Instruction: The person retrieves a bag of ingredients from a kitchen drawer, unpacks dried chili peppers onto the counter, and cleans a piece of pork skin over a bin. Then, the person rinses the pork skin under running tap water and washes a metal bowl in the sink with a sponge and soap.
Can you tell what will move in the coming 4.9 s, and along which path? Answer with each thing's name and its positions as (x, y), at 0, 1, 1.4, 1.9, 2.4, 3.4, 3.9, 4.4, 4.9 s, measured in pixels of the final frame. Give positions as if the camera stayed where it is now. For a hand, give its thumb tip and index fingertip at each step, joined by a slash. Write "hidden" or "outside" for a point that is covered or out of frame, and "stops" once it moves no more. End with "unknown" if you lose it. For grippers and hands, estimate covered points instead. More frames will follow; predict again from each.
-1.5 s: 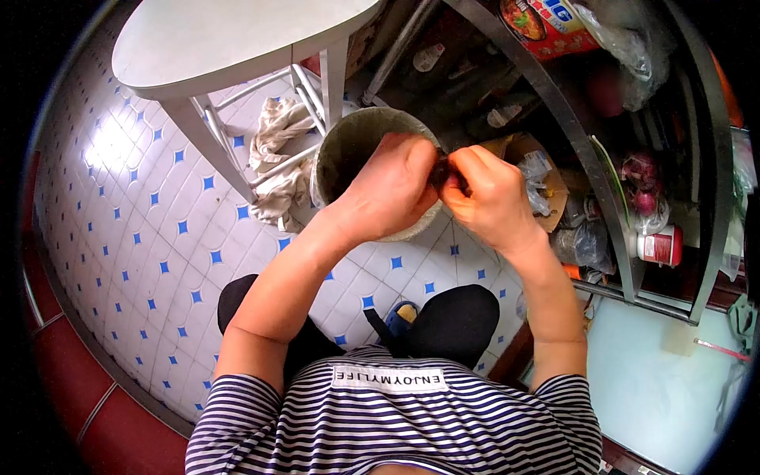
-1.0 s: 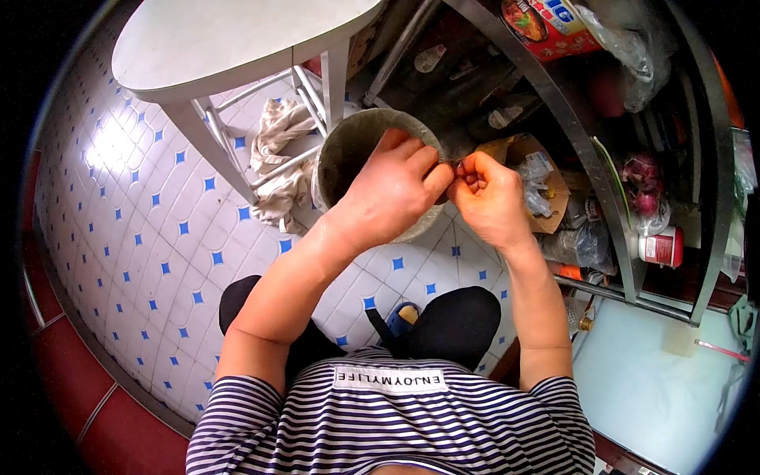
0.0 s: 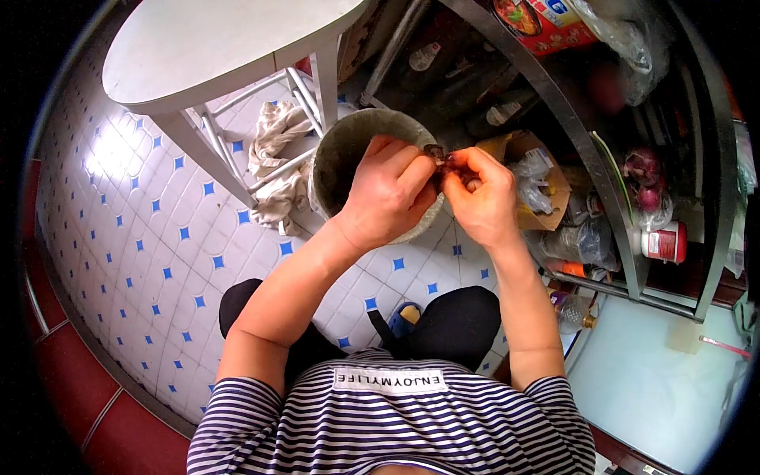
brown piece of pork skin: (437, 164) (433, 175) (422, 181) (409, 191) (418, 192) (415, 187) (414, 190) stops
left hand: (427, 182)/(429, 171) (416, 174)/(422, 160) (413, 169)/(421, 160) (412, 176)/(423, 171) (415, 186)/(421, 178) (420, 172)/(428, 162) (418, 172)/(429, 161) (418, 170)/(425, 168) (427, 182)/(427, 174)
right hand: (451, 173)/(453, 168) (448, 176)/(452, 168) (438, 170)/(447, 163) (441, 173)/(448, 168) (442, 186)/(443, 174) (449, 169)/(456, 160) (447, 176)/(453, 169) (444, 174)/(444, 170) (452, 175)/(446, 179)

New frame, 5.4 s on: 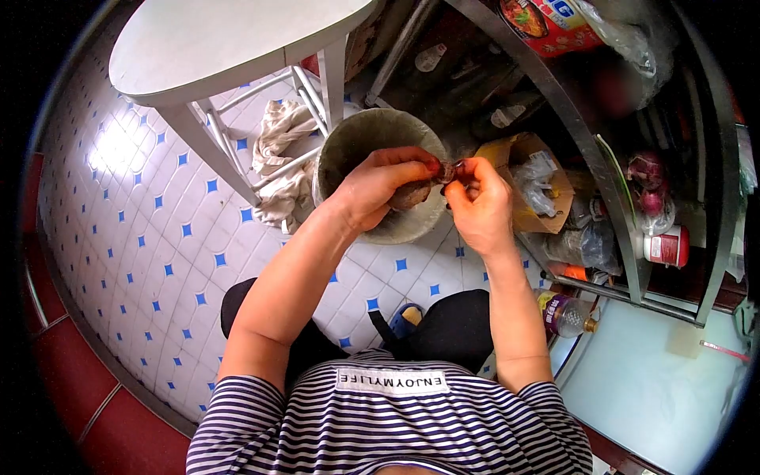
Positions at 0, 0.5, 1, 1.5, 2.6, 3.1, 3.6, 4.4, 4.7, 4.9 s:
brown piece of pork skin: (417, 189) (434, 166) (444, 164) (433, 165) (419, 176) (421, 182) (407, 186) (424, 180) stops
left hand: (431, 169)/(437, 164) (431, 178)/(426, 167) (425, 180)/(426, 175) (424, 175)/(425, 158) (425, 173)/(424, 164) (419, 160)/(415, 157) (413, 163)/(414, 154) (410, 187)/(410, 177) (414, 177)/(411, 170) (412, 181)/(409, 170)
right hand: (450, 182)/(457, 175) (459, 180)/(464, 161) (469, 174)/(474, 166) (457, 169)/(457, 172) (455, 163)/(450, 161) (459, 163)/(457, 164) (455, 169)/(457, 164) (432, 179)/(426, 171) (435, 177)/(433, 163) (431, 178)/(432, 162)

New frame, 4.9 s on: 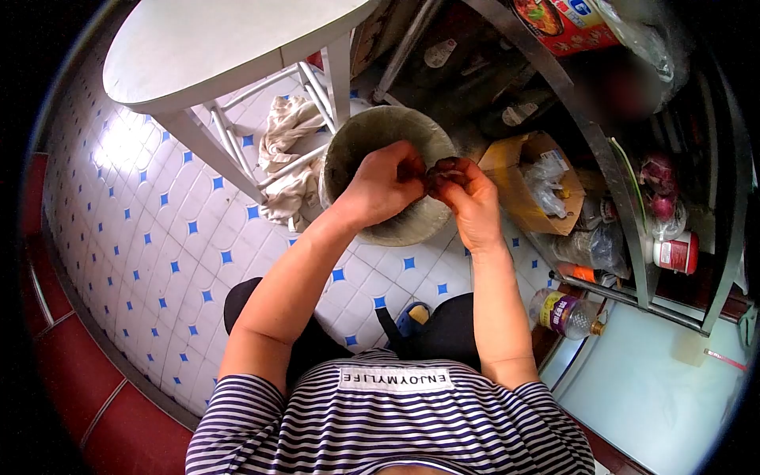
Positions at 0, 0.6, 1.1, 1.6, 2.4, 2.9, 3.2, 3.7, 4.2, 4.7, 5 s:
brown piece of pork skin: (431, 178) (421, 178) (400, 166) (425, 181) (420, 184) (430, 187) (428, 179) (422, 187) (413, 176) (410, 164) (392, 167)
left hand: (420, 183)/(417, 172) (419, 174)/(419, 167) (395, 164)/(397, 150) (409, 176)/(413, 168) (403, 169)/(401, 154) (404, 181)/(405, 176) (415, 188)/(416, 181) (396, 180)/(394, 165) (382, 164)/(384, 160) (373, 162)/(374, 165) (389, 150)/(396, 153)
right hand: (440, 180)/(441, 164) (447, 184)/(448, 173) (494, 176)/(481, 175) (437, 186)/(432, 181) (445, 203)/(433, 192) (461, 177)/(440, 173) (431, 184)/(432, 172) (450, 185)/(449, 179) (446, 165)/(439, 158) (445, 156)/(442, 147) (425, 180)/(425, 167)

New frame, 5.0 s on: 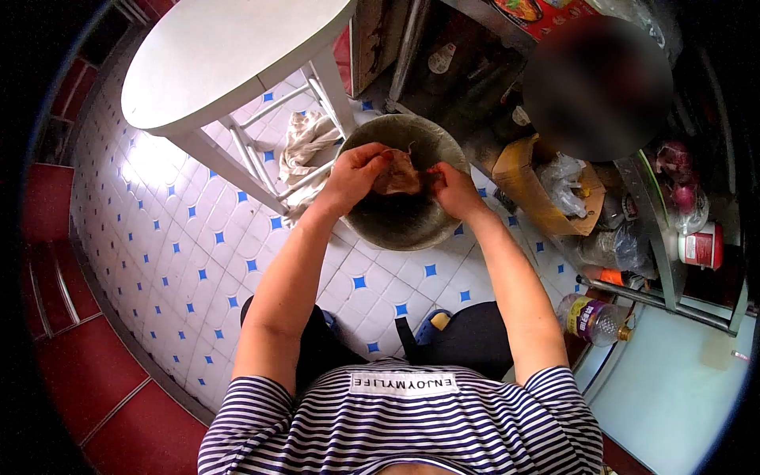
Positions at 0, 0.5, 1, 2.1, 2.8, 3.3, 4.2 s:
brown piece of pork skin: (398, 173) (405, 180) (405, 193) (430, 169) hidden hidden hidden
left hand: (389, 156)/(397, 159) (374, 173)/(378, 167) (373, 181)/(379, 179) (398, 162)/(399, 165) unknown
right hand: (434, 185)/(434, 172) (433, 175)/(426, 162) (437, 184)/(431, 176) (477, 166)/(473, 167) unknown

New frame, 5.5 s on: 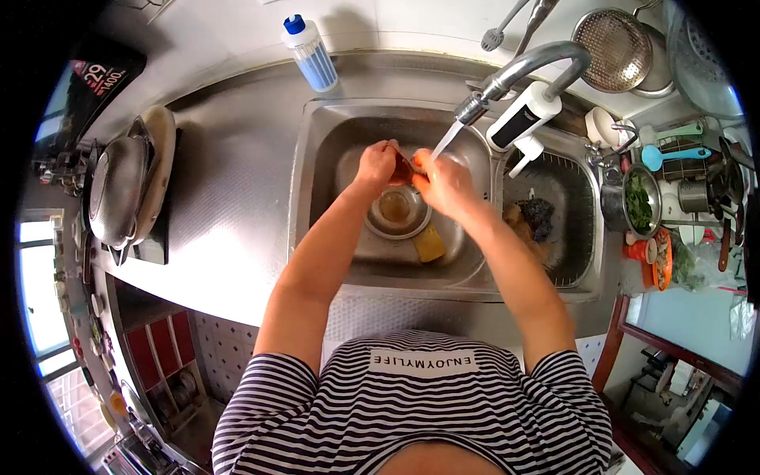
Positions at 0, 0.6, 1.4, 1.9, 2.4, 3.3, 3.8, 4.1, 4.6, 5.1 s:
brown piece of pork skin: (403, 169) (427, 179) (397, 175) (409, 199) hidden hidden hidden hidden hidden hidden
left hand: (392, 146)/(393, 150) (400, 132)/(448, 162) (379, 156)/(384, 149) (399, 179)/(418, 177) (387, 163)/(406, 164) (416, 174)/(434, 176) (392, 167)/(408, 168) (396, 161)/(412, 163) (416, 172)/(433, 173) (390, 157)/(405, 158)
right hand: (417, 178)/(422, 165) (459, 199)/(463, 193) (420, 186)/(417, 178) (408, 173)/(418, 174) (398, 193)/(400, 174) (424, 160)/(415, 163) (399, 183)/(407, 171) (393, 186)/(406, 170) (422, 155)/(416, 163) (394, 176)/(409, 166)

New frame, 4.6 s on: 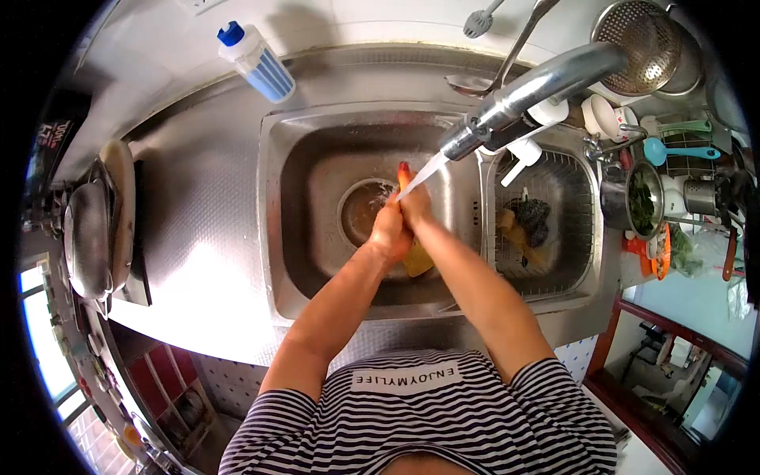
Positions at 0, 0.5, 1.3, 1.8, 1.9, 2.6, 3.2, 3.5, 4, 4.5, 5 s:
round metal bowl: (370, 213) (370, 213) (378, 217) (383, 206) (375, 212) (391, 219) (380, 202) (377, 215) (392, 218) (394, 222) (385, 217)
yellow sponge: (417, 259) (417, 259) (406, 263) (373, 200) (370, 224) (377, 225) (384, 226) (391, 245) hidden hidden hidden
left hand: (395, 186)/(415, 185) (364, 171)/(381, 168) (349, 230)/(342, 233) (365, 216)/(358, 217) (356, 212)/(351, 214) (363, 222)/(362, 225) (357, 206)/(359, 217) (348, 217)/(344, 222) (367, 223)/(365, 226) (372, 221)/(370, 230) (363, 215)/(362, 225)
right hand: (400, 169)/(395, 175) (370, 198)/(386, 180) (408, 260)/(424, 246) (374, 214)/(383, 196) (372, 235)/(372, 219) (380, 237)/(380, 228) (394, 246)/(389, 228) (395, 249)/(397, 237) (400, 213)/(403, 203) (392, 215)/(397, 200) (373, 234)/(374, 217)

